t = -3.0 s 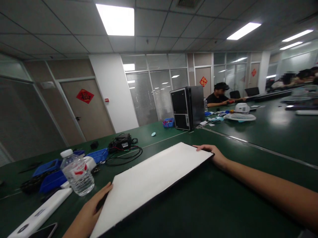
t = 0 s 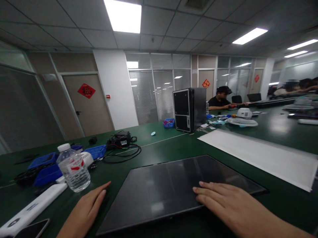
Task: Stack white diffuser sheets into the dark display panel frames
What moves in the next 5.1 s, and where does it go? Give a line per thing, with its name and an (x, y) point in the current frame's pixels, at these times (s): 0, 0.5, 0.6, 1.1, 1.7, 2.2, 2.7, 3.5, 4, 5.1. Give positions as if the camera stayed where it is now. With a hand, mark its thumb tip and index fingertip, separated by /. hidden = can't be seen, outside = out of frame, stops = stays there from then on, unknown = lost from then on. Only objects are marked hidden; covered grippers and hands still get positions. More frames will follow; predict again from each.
dark display panel: (176, 185) (158, 186) (157, 186) (157, 186) (157, 186) (157, 186) (157, 186) hidden hidden hidden
translucent diffuser sheet: (253, 153) (253, 153) (253, 152) (240, 155) (154, 186) (151, 187) (152, 187) (152, 187) (152, 187) hidden
translucent diffuser sheet: hidden hidden hidden hidden hidden hidden (246, 152) (180, 167) (156, 180) (153, 189)
left hand: (104, 193)/(109, 183) (112, 206)/(118, 189) (112, 204)/(117, 189) (107, 196)/(107, 186) (104, 196)/(107, 185) (104, 198)/(106, 188) (107, 198)/(108, 186) (109, 198)/(110, 186) (107, 199)/(110, 187) (109, 200)/(110, 190)
right hand: (214, 211)/(195, 200) (217, 149)/(217, 142) (222, 148)/(226, 144) (222, 153)/(215, 150) (171, 211)/(159, 208) (176, 188)/(165, 178) (215, 148)/(220, 148) (186, 168)/(186, 166) (186, 172)/(183, 171) (217, 150)/(215, 150)

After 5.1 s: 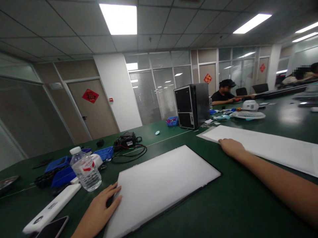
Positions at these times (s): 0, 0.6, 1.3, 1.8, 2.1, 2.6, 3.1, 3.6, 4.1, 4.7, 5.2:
opaque white sheet: (261, 145) (261, 145) (261, 145) (261, 145) (266, 145) (245, 149) (183, 165) (162, 180) (165, 180) (162, 170) (159, 170)
translucent diffuser sheet: (256, 147) (198, 163) (171, 171) (164, 180) stops
left hand: (120, 196)/(121, 187) (121, 196)/(121, 187) (119, 196)/(119, 187) (120, 196)/(121, 188) (120, 197)/(121, 189) (119, 197)/(119, 189) (121, 195)/(121, 188) (119, 196)/(119, 188) (119, 195)/(118, 185) (120, 196)/(120, 184) (113, 194)/(118, 182)
right hand: (222, 144)/(221, 145) (192, 173)/(186, 170) (195, 166)/(192, 167) (197, 162)/(190, 160) (219, 144)/(222, 142) (211, 147)/(209, 148) (197, 158)/(196, 156) (194, 167)/(190, 167) (198, 158)/(195, 154) (205, 151)/(196, 141) (203, 147)/(201, 147)

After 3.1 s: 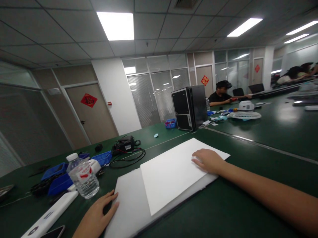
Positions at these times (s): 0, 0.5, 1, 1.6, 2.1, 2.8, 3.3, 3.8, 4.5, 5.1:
dark display panel: hidden hidden hidden hidden (162, 190) (161, 185) (177, 164) (236, 141) (223, 153) (172, 190)
opaque white sheet: (179, 169) (157, 185) (161, 185) (158, 175) (155, 175) (155, 173) (173, 158) (212, 149) (254, 139) (254, 139)
left hand: (117, 202)/(117, 194) (116, 203)/(116, 195) (116, 202)/(115, 192) (116, 203)/(117, 190) (109, 202)/(114, 189) (108, 208)/(116, 193) (111, 201)/(113, 187) (111, 202)/(114, 191) (115, 199)/(116, 189) (122, 210)/(128, 193)
right hand: (193, 161)/(193, 159) (189, 171)/(186, 170) (194, 162)/(191, 157) (201, 154)/(192, 144) (198, 151)/(197, 150) (194, 167)/(186, 165) (209, 154)/(199, 150) (252, 141)/(249, 131) (247, 168)/(229, 155) (210, 198)/(200, 188)

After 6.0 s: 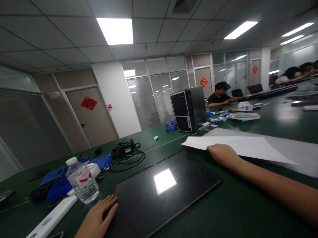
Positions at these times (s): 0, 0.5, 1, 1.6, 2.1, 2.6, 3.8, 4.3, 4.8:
opaque white sheet: (238, 147) (167, 183) (168, 187) (163, 187) stops
translucent diffuser sheet: hidden hidden hidden hidden hidden hidden (255, 147) (255, 149) (203, 158)
translucent diffuser sheet: (263, 147) (263, 147) (263, 147) (263, 147) (256, 148) (206, 157) (163, 187) (163, 188) hidden
right hand: (213, 151)/(211, 153) (191, 182)/(186, 178) (195, 192)/(184, 182) (197, 178)/(190, 173) (221, 147)/(223, 147) (201, 164)/(194, 162) (196, 165)/(193, 163) (224, 147)/(226, 149) (202, 165)/(197, 165)

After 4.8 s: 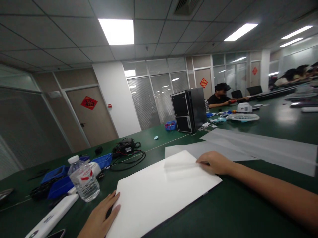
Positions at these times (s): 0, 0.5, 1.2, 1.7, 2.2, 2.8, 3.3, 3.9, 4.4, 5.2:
translucent diffuser sheet: (258, 147) (258, 147) (258, 147) (258, 147) (252, 150) (244, 150) (243, 152) (190, 168) (169, 180) (166, 185)
translucent diffuser sheet: (204, 157) (187, 171) (166, 182) (164, 184) (163, 186) (163, 186) (163, 186) hidden hidden hidden
right hand: (202, 165)/(197, 165) (202, 159)/(201, 160) (199, 180)/(191, 175) (202, 164)/(194, 156) (223, 148)/(218, 144) (213, 152)/(210, 149) (210, 148)/(204, 143) (201, 161)/(198, 159) (198, 168)/(193, 166) (200, 180)/(191, 174)

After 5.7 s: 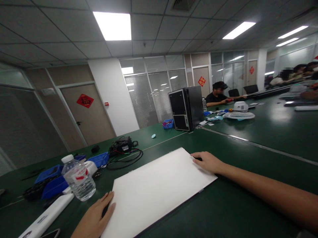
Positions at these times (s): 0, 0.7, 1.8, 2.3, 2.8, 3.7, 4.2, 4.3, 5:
dark display panel: hidden (164, 192) (173, 177) (229, 142) (237, 136) (164, 188) stops
opaque white sheet: (160, 184) (154, 178) (167, 167) hidden hidden (251, 144) stops
translucent diffuser sheet: (160, 184) (155, 177) (166, 166) hidden hidden (246, 145) (244, 147) (244, 149) (241, 151)
left hand: (113, 204)/(113, 193) (108, 201)/(112, 189) (112, 205)/(116, 186) (111, 205)/(111, 188) (110, 206)/(109, 190) (115, 206)/(118, 191) (117, 204)/(120, 192) (118, 204)/(120, 192) (115, 205)/(118, 193)
right hand: (194, 160)/(189, 157) (197, 155)/(196, 152) (205, 158)/(195, 156) (249, 143)/(242, 135) (243, 139)/(235, 132) (199, 159)/(194, 154) (213, 146)/(214, 146) (212, 148)/(212, 148) (209, 148)/(209, 147)

